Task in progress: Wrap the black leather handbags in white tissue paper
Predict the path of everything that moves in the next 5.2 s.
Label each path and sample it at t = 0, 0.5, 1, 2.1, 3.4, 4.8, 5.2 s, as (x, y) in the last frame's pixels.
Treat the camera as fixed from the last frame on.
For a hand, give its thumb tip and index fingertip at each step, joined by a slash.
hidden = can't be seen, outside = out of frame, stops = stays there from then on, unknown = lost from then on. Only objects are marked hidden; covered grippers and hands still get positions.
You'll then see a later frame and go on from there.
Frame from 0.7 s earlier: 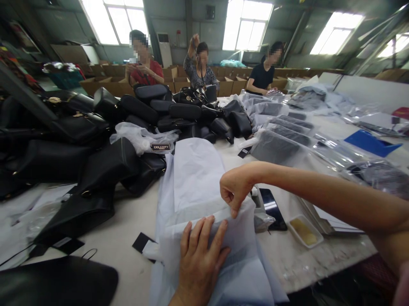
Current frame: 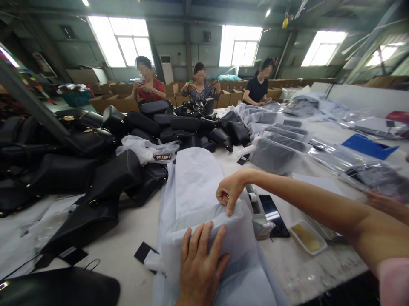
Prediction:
left hand: (229, 251)/(223, 229) (227, 251)/(222, 228) (229, 253)/(222, 228) (220, 246)/(219, 221) (187, 220)/(192, 200) (187, 226)/(185, 199) (186, 214)/(188, 200)
right hand: (232, 219)/(229, 208) (261, 205)/(261, 205) (268, 220)/(265, 221) (283, 238)/(277, 237) (198, 224)/(203, 225) (195, 218)/(189, 209) (230, 204)/(221, 192)

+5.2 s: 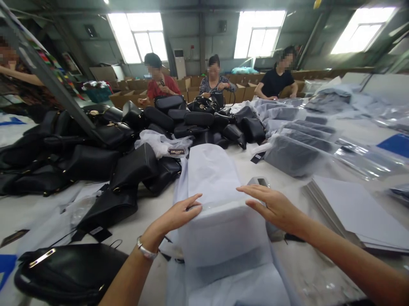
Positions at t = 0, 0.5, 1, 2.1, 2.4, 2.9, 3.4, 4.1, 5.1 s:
handbag wrapped in white tissue: (224, 234) (228, 236) (224, 244) (216, 183) (254, 154) hidden hidden hidden (347, 178)
black leather handbag with gold zipper: (70, 274) (70, 274) (70, 274) (70, 274) (70, 274) (70, 274) (70, 274) (95, 284) (213, 228)
left hand: (200, 207)/(201, 194) (216, 206)/(216, 197) (189, 252)/(183, 228) (190, 189)/(181, 182) (231, 162)/(220, 151) (236, 202)/(233, 184) outside (23, 288)/(14, 264) (169, 277)/(176, 243)
right hand: (246, 202)/(236, 189) (237, 205)/(231, 192) (251, 263)/(238, 238) (225, 176)/(227, 167) (272, 160)/(277, 150) unknown

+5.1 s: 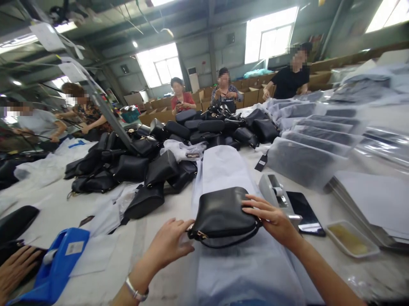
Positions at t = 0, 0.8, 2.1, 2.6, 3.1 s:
left hand: (190, 247)/(194, 224) (185, 235)/(188, 218) unknown
right hand: (258, 213)/(245, 212) (274, 222)/(257, 210) unknown

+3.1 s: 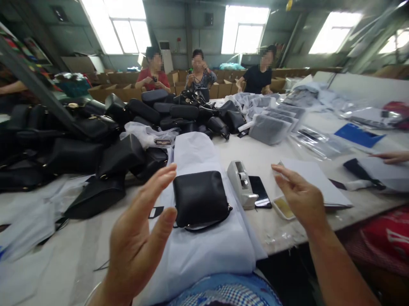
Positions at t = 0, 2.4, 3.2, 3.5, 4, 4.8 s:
white tissue paper sheet: (203, 234) (198, 159) (197, 158) (198, 157) (203, 157) (205, 167)
right hand: (276, 176)/(274, 167) (210, 131)/(209, 131) (212, 126)/(212, 127) (210, 127)/(209, 127) (214, 122)/(213, 127) (225, 164)/(219, 162)

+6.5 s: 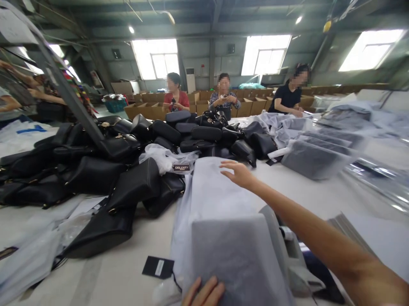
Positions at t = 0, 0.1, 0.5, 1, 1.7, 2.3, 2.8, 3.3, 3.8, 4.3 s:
white tissue paper sheet: hidden (229, 261) (233, 285) outside outside outside outside (234, 303) (242, 294) (235, 284)
right hand: (223, 171)/(220, 167) (234, 196)/(228, 191) outside outside outside outside outside outside/(287, 271) outside outside

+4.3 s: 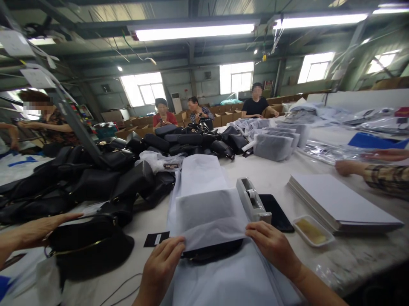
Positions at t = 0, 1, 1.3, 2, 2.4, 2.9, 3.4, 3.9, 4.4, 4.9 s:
white tissue paper sheet: (210, 219) (211, 225) (214, 258) (221, 282) (217, 242) (206, 226) (206, 210) (207, 212) (204, 215) (206, 211)
left hand: (178, 250)/(184, 248) (207, 250)/(214, 233) (206, 252)/(213, 233) (207, 248)/(211, 237) (204, 236)/(210, 231) (205, 226)/(208, 229) (187, 192)/(192, 212) (191, 212)/(194, 222) (181, 218)/(180, 221) (206, 213)/(213, 204)
right hand: (253, 233)/(245, 234) (235, 282)/(226, 259) outside (232, 253)/(234, 257) (229, 215)/(227, 215) (224, 225)/(217, 228) (214, 191)/(214, 192) (212, 191)/(211, 190) (210, 190)/(214, 191) (210, 187)/(214, 191)

